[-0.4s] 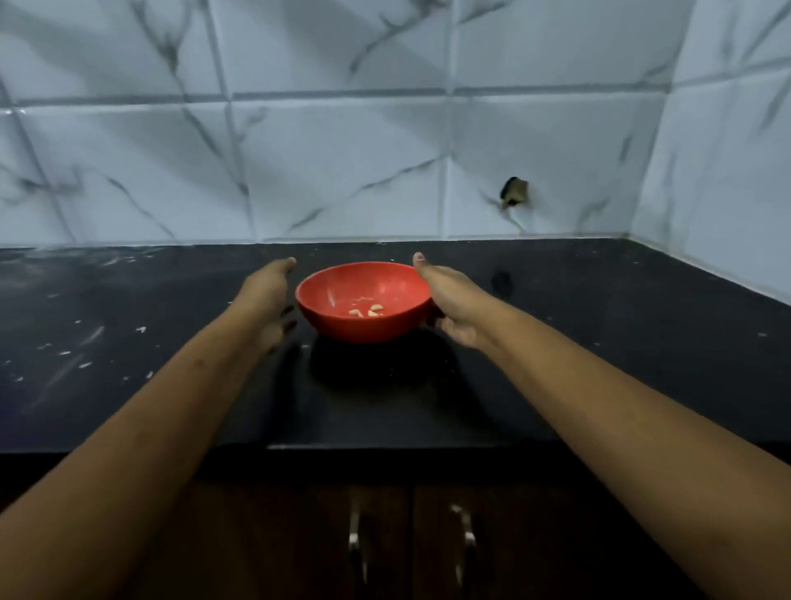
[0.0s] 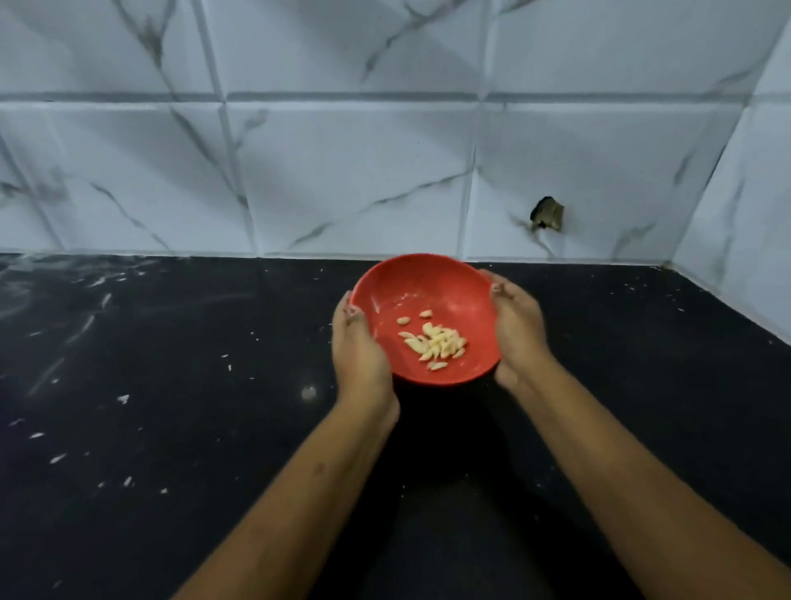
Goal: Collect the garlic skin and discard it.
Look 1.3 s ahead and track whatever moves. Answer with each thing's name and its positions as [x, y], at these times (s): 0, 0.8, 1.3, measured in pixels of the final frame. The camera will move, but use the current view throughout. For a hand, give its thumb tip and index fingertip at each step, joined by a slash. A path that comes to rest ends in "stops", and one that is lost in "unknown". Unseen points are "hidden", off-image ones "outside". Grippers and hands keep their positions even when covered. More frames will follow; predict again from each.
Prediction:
red bowl with garlic cloves: [426, 319] [472, 356] [479, 352]
left hand: [356, 313]/[365, 293] [403, 351]/[409, 334] [412, 343]/[409, 325]
right hand: [485, 289]/[476, 274] [541, 334]/[529, 324] [543, 332]/[531, 318]

